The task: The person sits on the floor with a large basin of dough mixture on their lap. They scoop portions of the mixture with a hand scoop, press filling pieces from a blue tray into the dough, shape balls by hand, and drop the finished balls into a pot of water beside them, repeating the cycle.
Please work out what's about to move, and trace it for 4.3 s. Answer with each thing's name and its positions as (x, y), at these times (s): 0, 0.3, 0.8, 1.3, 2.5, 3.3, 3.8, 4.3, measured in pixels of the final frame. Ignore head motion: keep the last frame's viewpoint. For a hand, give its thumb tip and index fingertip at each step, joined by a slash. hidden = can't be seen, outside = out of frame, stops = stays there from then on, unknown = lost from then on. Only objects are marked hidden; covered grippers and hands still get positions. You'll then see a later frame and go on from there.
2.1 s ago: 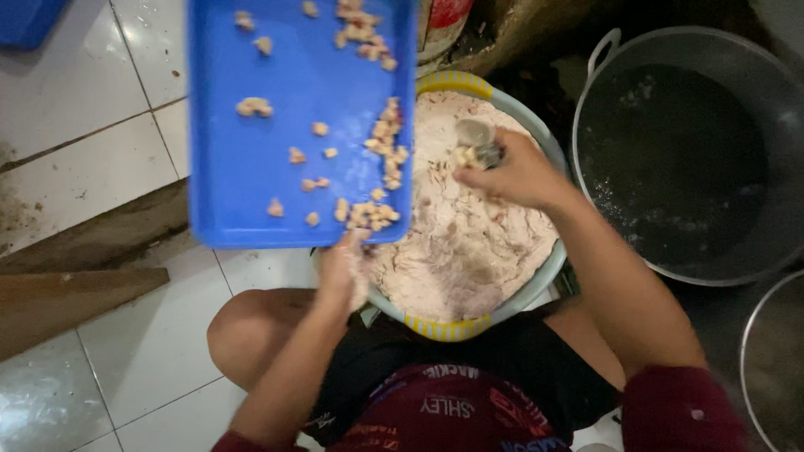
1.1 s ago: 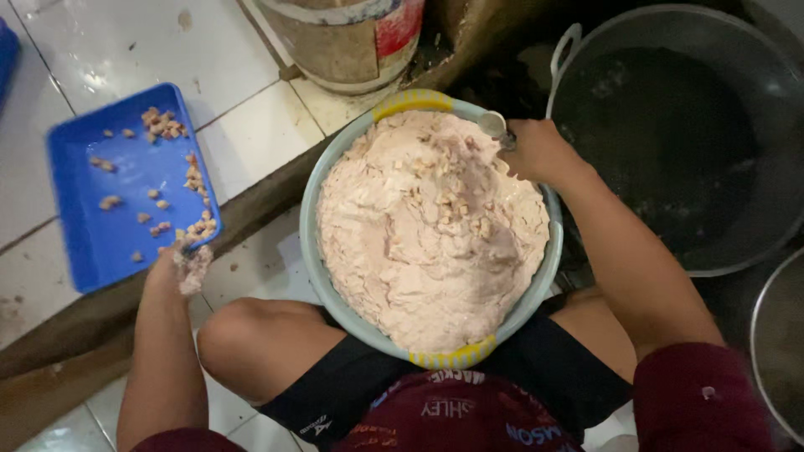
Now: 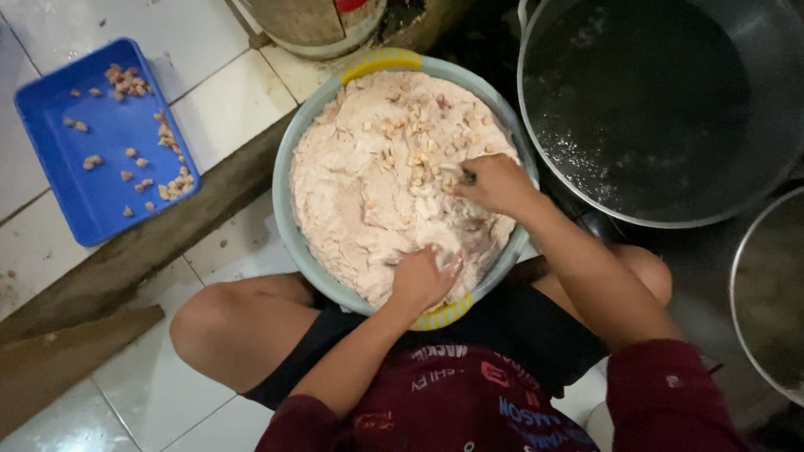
metal hand scoop: (457, 176) (480, 173) (597, 172) (502, 224) (603, 146) (490, 244) (589, 141) hidden
left hand: (460, 263)/(434, 261) (435, 261)/(418, 253) (446, 239)/(446, 248) (488, 241)/(466, 224) (483, 243)/(467, 234) (486, 255)/(462, 231) (433, 251)/(428, 264) (429, 249)/(422, 253)
right hand: (458, 189)/(466, 171) (472, 189)/(486, 170) (605, 195)/(611, 178) (521, 241)/(512, 213) (608, 172)/(618, 151) (507, 251)/(492, 224) (590, 169)/(589, 129) unknown

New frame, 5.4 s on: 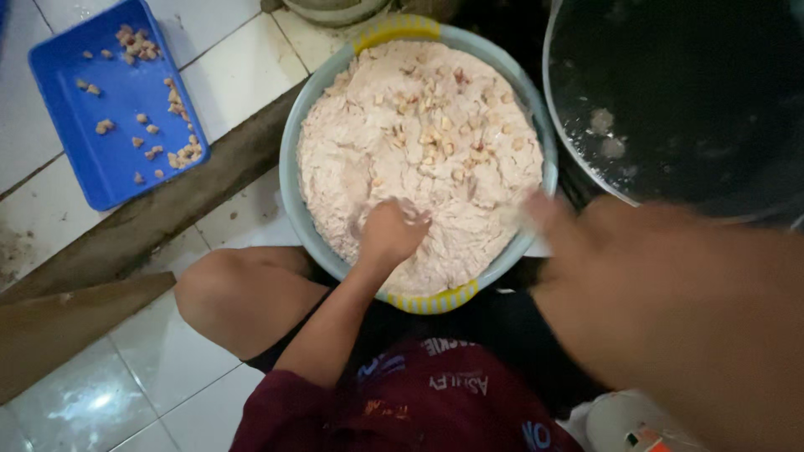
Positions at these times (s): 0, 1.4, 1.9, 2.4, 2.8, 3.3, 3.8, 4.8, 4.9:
metal hand scoop: hidden (612, 148) (495, 224) (598, 131) (609, 130) (502, 222) (600, 131) (499, 224) (501, 224)
dough ball: hidden hidden (483, 217) (591, 122) hidden hidden hidden hidden hidden
dough ball: hidden hidden hidden hidden hidden (490, 215) (593, 127) hidden hidden
left hand: (430, 217)/(409, 217) (491, 211)/(484, 193) (491, 224)/(484, 212) (484, 219)/(466, 213) (487, 204)/(480, 199) (497, 225)/(488, 214) (457, 187)/(439, 193) (498, 225)/(483, 212) (495, 225)/(480, 212)
right hand: (575, 305)/(564, 228) (614, 179)/(621, 162) (510, 238)/(502, 202) (605, 154)/(606, 116) (611, 160)/(622, 142) (515, 238)/(503, 204) (608, 147)/(614, 121) (515, 237)/(506, 207) (514, 236)/(501, 211)

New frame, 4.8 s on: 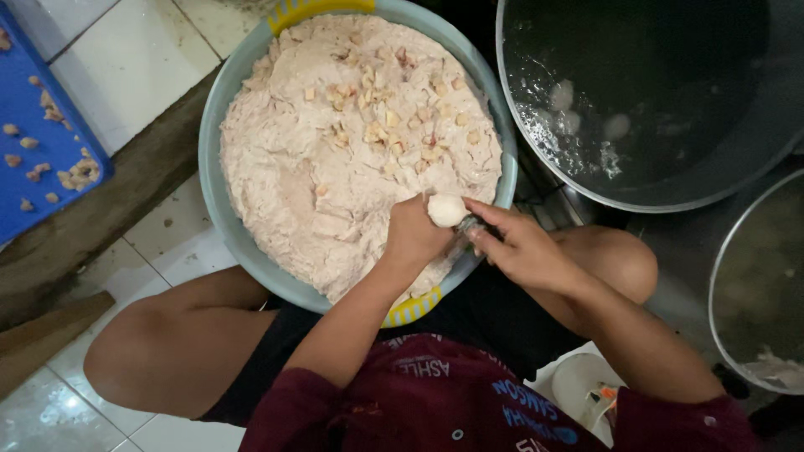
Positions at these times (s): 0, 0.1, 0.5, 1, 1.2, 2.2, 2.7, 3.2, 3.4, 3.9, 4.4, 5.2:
metal hand scoop: (459, 220) (461, 218) (565, 99) (546, 129) (463, 199) (567, 101) (470, 194) (470, 207) (549, 117) (572, 89) (463, 205) (561, 101)
dough ball: (446, 210) (448, 210) (558, 92) hidden hidden hidden hidden hidden hidden hidden hidden hidden
dough ball: hidden hidden hidden (410, 201) (432, 211) hidden hidden hidden hidden hidden hidden hidden
dough ball: hidden hidden hidden hidden hidden hidden (439, 201) (461, 196) (541, 105) hidden hidden hidden
dough ball: hidden hidden hidden hidden hidden hidden hidden hidden hidden hidden (451, 199) (555, 98)
left hand: (458, 217)/(441, 203) (454, 217)/(438, 204) (376, 194)/(359, 207) (429, 198)/(420, 196) (453, 209)/(430, 200) (433, 179)/(419, 178) (460, 201)/(439, 189) (452, 217)/(430, 195) (445, 199)/(427, 194) (446, 185)/(436, 191) (463, 203)/(450, 193) (462, 182)/(439, 177)
right hand: (476, 233)/(465, 199) (475, 232)/(460, 203) (574, 129)/(573, 90) (553, 159)/(556, 139) (486, 221)/(477, 180) (587, 130)/(591, 98) (492, 217)/(484, 186) (493, 210)/(477, 183) (557, 142)/(555, 108) (581, 122)/(595, 96) (482, 224)/(476, 186) (574, 121)/(572, 96)

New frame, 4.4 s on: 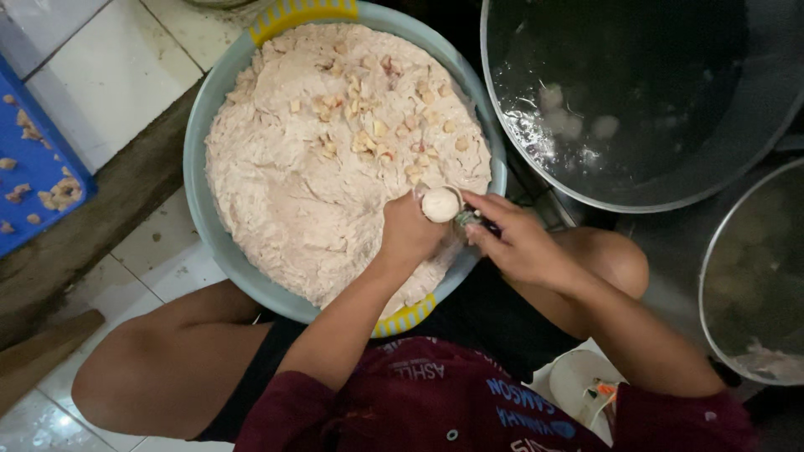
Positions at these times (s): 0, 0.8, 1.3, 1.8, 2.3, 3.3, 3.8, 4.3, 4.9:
metal hand scoop: (452, 211) (545, 103) (550, 96) (459, 212) (550, 109) (469, 206) (548, 115) (491, 176) (464, 183)
dough ball: (440, 205) (540, 100) hidden hidden hidden hidden hidden hidden hidden
dough ball: hidden hidden (426, 188) (446, 204) (540, 100) hidden hidden hidden hidden
dough ball: hidden hidden hidden hidden hidden (456, 197) (540, 104) hidden hidden
dough ball: hidden hidden hidden hidden hidden hidden hidden (449, 200) (433, 199)
left hand: (453, 208)/(439, 198) (451, 186)/(428, 182) (450, 189)/(437, 183) (457, 212)/(447, 199) (447, 179)/(428, 188) (464, 203)/(459, 190) (465, 215)/(444, 201) (470, 200)/(450, 188) (447, 230)/(423, 209)
right hand: (472, 229)/(464, 191) (559, 122)/(557, 98) (563, 139)/(569, 114) (477, 227)/(463, 197) (563, 132)/(564, 98) (486, 226)/(476, 186) (552, 141)/(553, 111) (517, 198)/(510, 165) (492, 206)/(482, 170)

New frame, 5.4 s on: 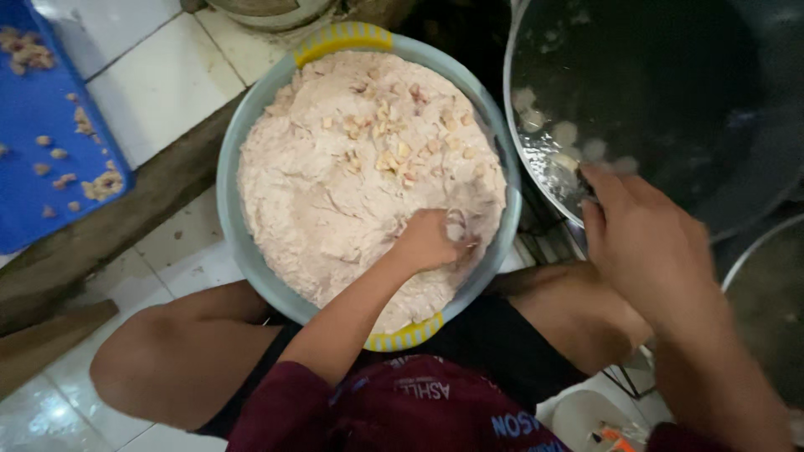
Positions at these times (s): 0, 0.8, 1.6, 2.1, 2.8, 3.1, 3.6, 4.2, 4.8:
metal hand scoop: (569, 166) hidden (469, 238) (569, 138) (518, 186) (474, 230) (567, 144) (523, 187) (500, 212)
dough ball: hidden hidden (457, 229) (563, 128) hidden hidden hidden hidden hidden
dough ball: hidden hidden hidden hidden (449, 215) (465, 221) (562, 133) hidden hidden
dough ball: hidden hidden hidden hidden hidden hidden hidden (457, 210) (490, 201)
left hand: (476, 243)/(461, 229) (471, 224)/(465, 214) (468, 242)/(458, 224) (452, 207)/(430, 206) (473, 220)/(452, 209) (475, 229)/(466, 217) (471, 209)/(452, 209) (480, 211)/(463, 198) (483, 235)/(453, 220)
right hand: (589, 210)/(591, 171) (449, 206)/(440, 160) (485, 256)/(474, 221) (575, 161)/(577, 132) (536, 212)/(529, 194) (489, 248)/(480, 204) (571, 164)/(569, 132) (543, 211)/(541, 187) (519, 223)/(503, 200)

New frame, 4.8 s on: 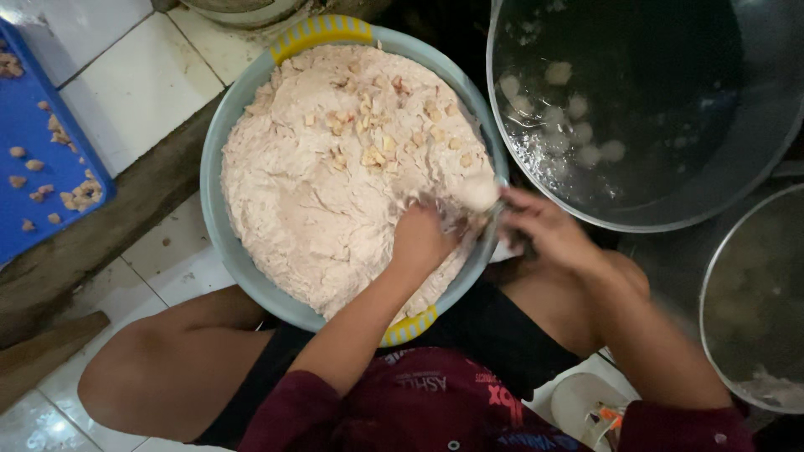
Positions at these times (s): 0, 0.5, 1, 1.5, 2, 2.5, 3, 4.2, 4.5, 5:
metal hand scoop: (487, 202) (570, 121) (518, 172) (474, 218) (562, 119) (559, 134) (456, 227) (542, 146) (466, 209) (510, 166)
dough ball: hidden hidden hidden hidden hidden hidden hidden (428, 206) (446, 213) (502, 157)
left hand: (471, 226)/(441, 212) (497, 181)/(481, 170) (481, 194)/(468, 184) (472, 221)/(456, 205) (422, 182)/(401, 178) (431, 207)/(430, 220) (461, 231)/(448, 217) (456, 211)/(441, 203) (460, 219)/(450, 206) (446, 224)/(428, 210)
right hand: (507, 213)/(491, 190) (580, 147)/(585, 126) (533, 197)/(536, 174) (491, 232)/(476, 202) (573, 150)/(562, 113) (564, 169)/(572, 141) (476, 249)/(469, 204) (548, 179)/(558, 158) (485, 237)/(481, 190) (524, 188)/(515, 156)

